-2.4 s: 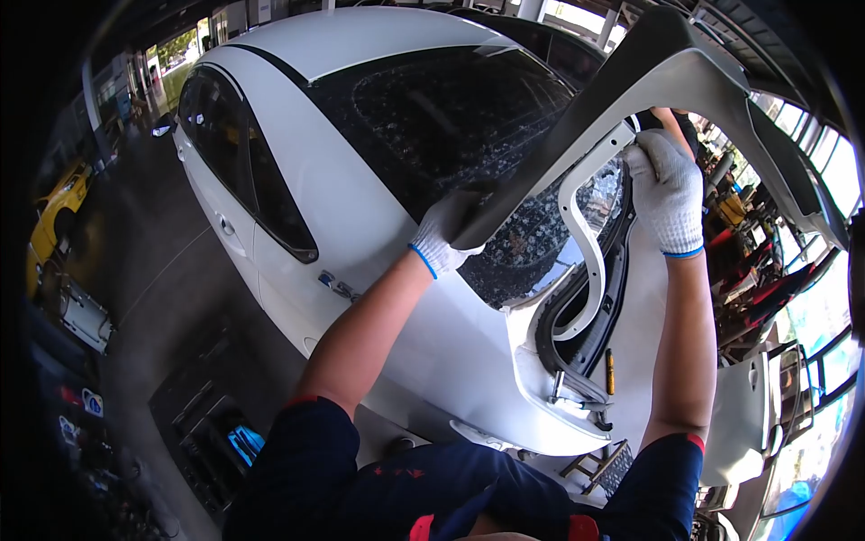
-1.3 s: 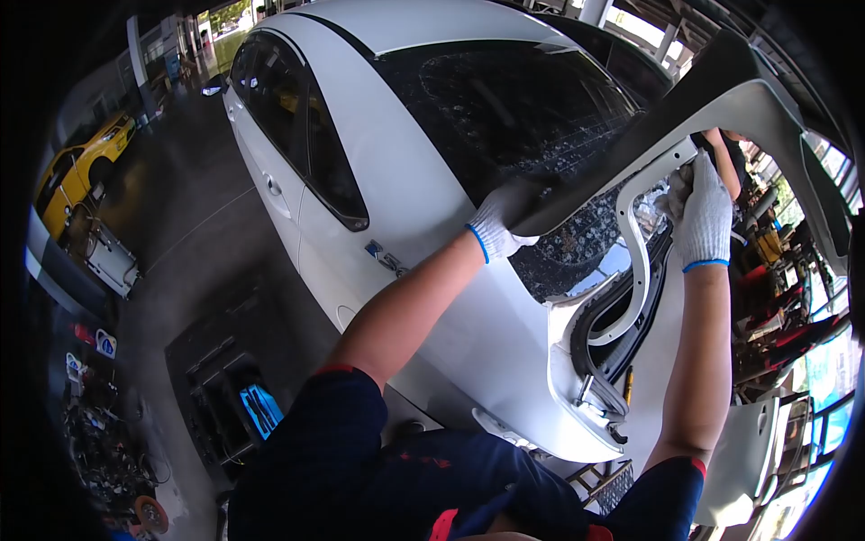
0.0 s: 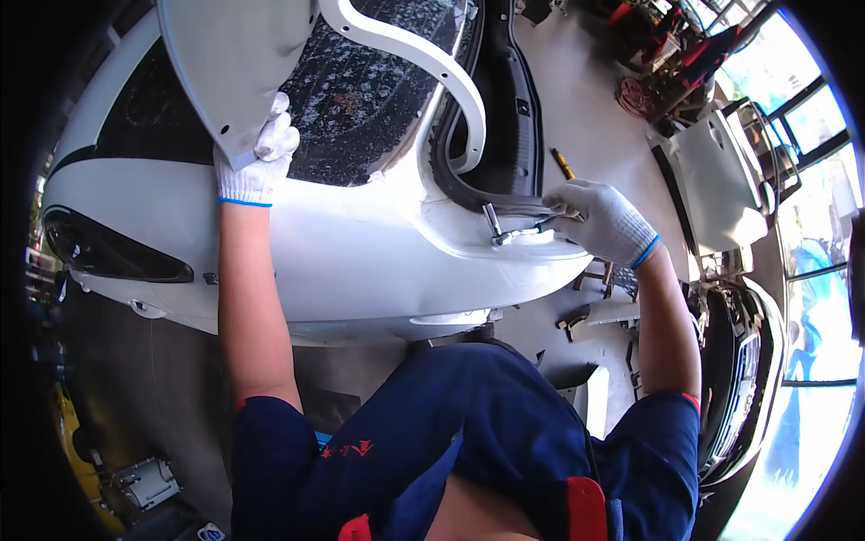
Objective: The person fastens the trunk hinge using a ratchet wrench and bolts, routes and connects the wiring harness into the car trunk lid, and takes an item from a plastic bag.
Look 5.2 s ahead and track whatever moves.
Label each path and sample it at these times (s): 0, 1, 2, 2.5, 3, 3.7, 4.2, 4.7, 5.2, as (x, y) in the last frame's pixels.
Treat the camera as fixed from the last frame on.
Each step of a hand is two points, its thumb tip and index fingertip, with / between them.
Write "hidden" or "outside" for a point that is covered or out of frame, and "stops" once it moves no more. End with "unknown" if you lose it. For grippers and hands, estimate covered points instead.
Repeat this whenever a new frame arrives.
white car trunk lid: (236, 54) outside outside outside outside outside outside outside outside
ratchet wrench with socket: (524, 233) (554, 161) (508, 7) outside outside outside outside outside outside
right hand: (563, 220)/(554, 203) (543, 134)/(522, 154) outside outside outside outside outside outside outside

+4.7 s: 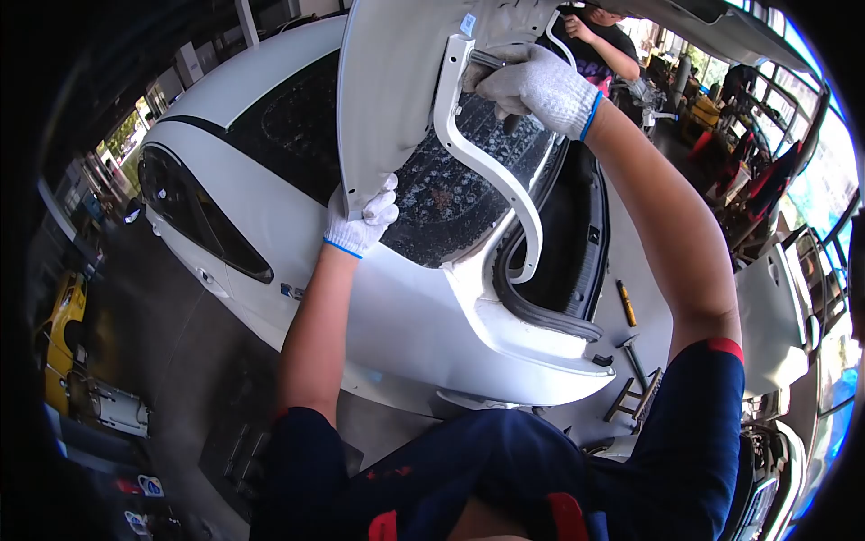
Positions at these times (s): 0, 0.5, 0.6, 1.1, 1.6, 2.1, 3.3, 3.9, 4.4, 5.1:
white car trunk lid: (408, 54) (405, 62) (405, 61) (398, 72) (398, 73) (404, 71) (388, 57) (411, 48) (431, 32) (431, 39)
right hand: (483, 96)/(472, 85) (505, 59)/(488, 42) (491, 93)/(481, 81) (507, 61)/(496, 44) (482, 71)/(507, 67) (477, 69)/(497, 69) (480, 72)/(488, 72) (474, 73)/(494, 66) (472, 61)/(476, 80) (472, 74)/(474, 73)

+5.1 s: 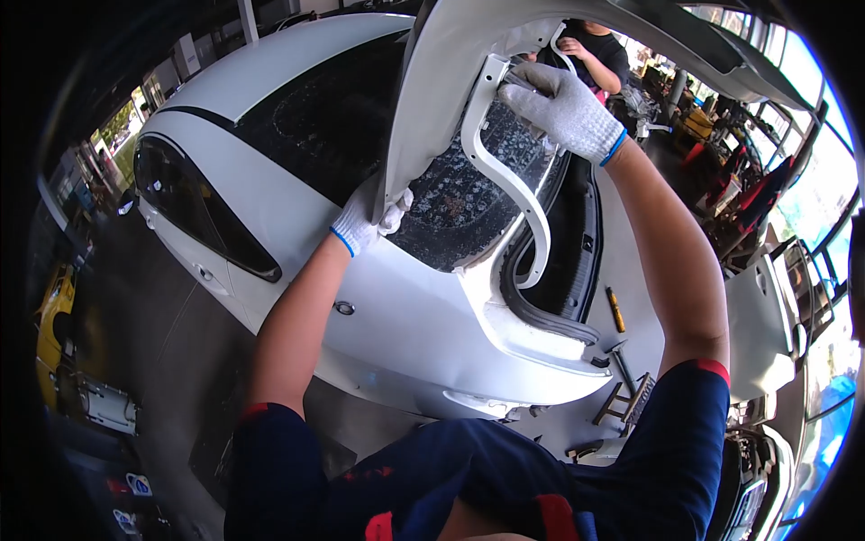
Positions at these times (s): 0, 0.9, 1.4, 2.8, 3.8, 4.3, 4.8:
ratchet wrench with socket: (530, 85) (529, 86) (534, 92) (504, 135) stops
right hand: (505, 93)/(504, 91) (509, 112)/(501, 102) (503, 98)/(511, 84) (500, 152)/(488, 151) (498, 150)/(491, 147) (497, 151)/(490, 151) (504, 136)/(502, 126)

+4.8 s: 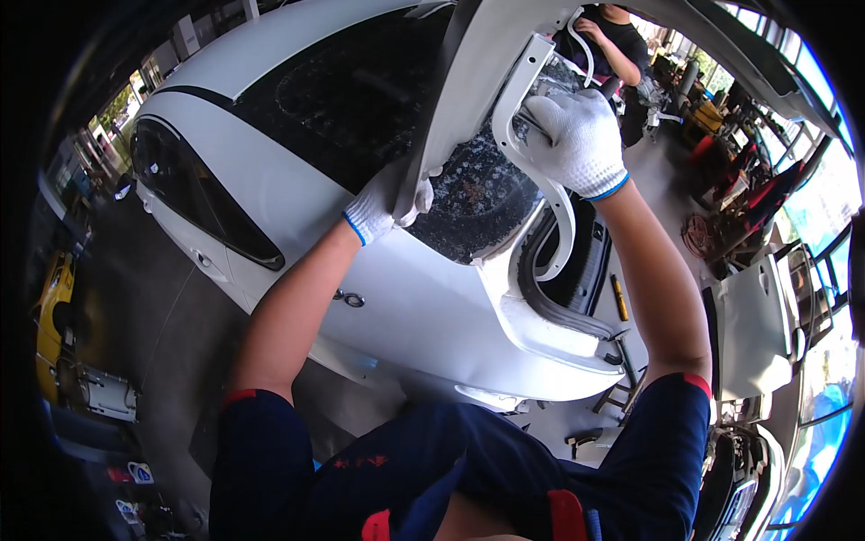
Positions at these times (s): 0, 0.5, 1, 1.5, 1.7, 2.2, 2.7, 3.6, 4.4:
white car trunk lid: (491, 43) (489, 34) (505, 30) (500, 34) (499, 37) (494, 37) (496, 38) (489, 34) (501, 24)
ratchet wrench with socket: (543, 126) (544, 125) (548, 137) (590, 84) (581, 81) (575, 79) (573, 72) (577, 78) (799, 108)
right hand: (541, 124)/(538, 112) (529, 134)/(531, 138) (547, 131)/(545, 120) (581, 83)/(574, 66) (583, 78)/(575, 64) (574, 80)/(571, 60) (558, 94)/(549, 88) (558, 85)/(549, 65) (774, 97)/(773, 78)

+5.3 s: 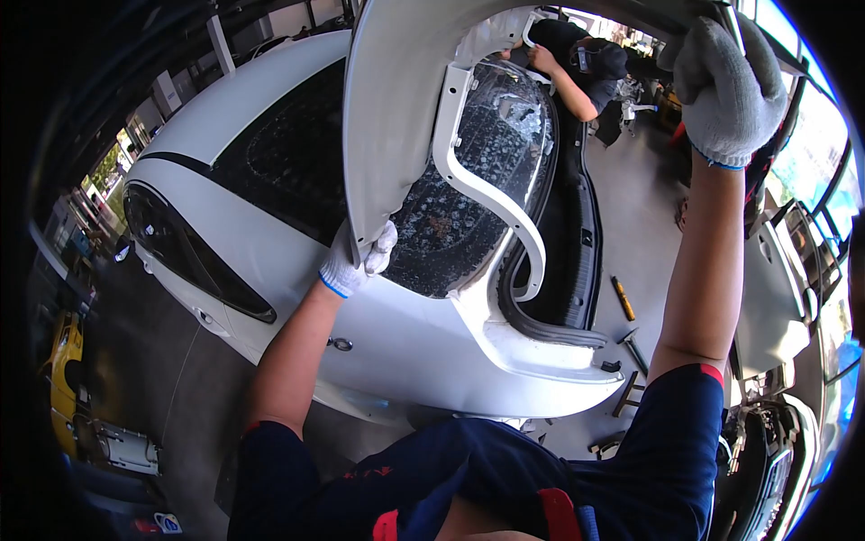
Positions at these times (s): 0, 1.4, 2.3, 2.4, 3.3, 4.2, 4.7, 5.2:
white car trunk lid: (406, 65) (408, 62) (412, 66) (411, 67) (412, 70) (424, 74) stops
ratchet wrench with socket: (731, 30) (735, 46) (511, 98) (502, 93) (500, 91) (509, 98) (508, 98) (499, 92)
right hand: (720, 18)/(707, 11) (721, 57)/(702, 22) (486, 110)/(478, 92) (486, 117)/(477, 108) (470, 100)/(484, 95) (500, 101)/(480, 89) (497, 100)/(473, 85) (487, 114)/(477, 105)

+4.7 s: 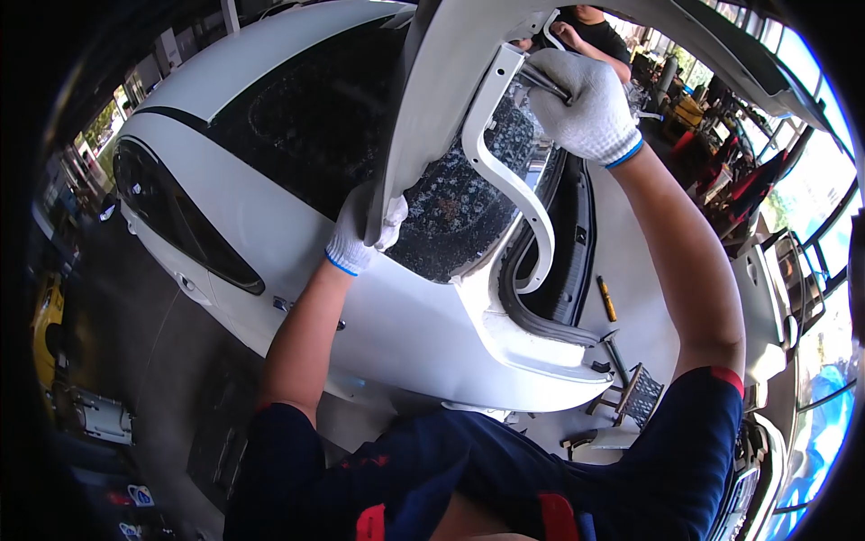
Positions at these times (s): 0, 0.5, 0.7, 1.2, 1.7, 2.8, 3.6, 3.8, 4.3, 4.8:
white car trunk lid: (459, 49) (461, 55) (460, 54) (454, 68) (460, 42) (458, 60) (469, 55) stops
ratchet wrench with socket: (556, 89) (546, 81) (545, 81) (547, 81) (543, 144) (518, 139) (522, 139) (514, 136) (529, 128) (514, 136)
left hand: (366, 172)/(400, 187) (364, 176)/(401, 192) (366, 172)/(402, 187) (366, 174)/(403, 190) (380, 179)/(394, 200) (369, 176)/(400, 196) (387, 182)/(408, 197) (390, 189)/(407, 199) (387, 184)/(407, 199) (392, 189)/(407, 202)
right hand: (544, 89)/(521, 69) (529, 101)/(519, 90) (536, 107)/(527, 99) (535, 102)/(523, 93) (541, 149)/(527, 132) (521, 136)/(523, 127) (511, 150)/(510, 145) (507, 158)/(493, 156) (524, 133)/(521, 122) (508, 160)/(498, 163)

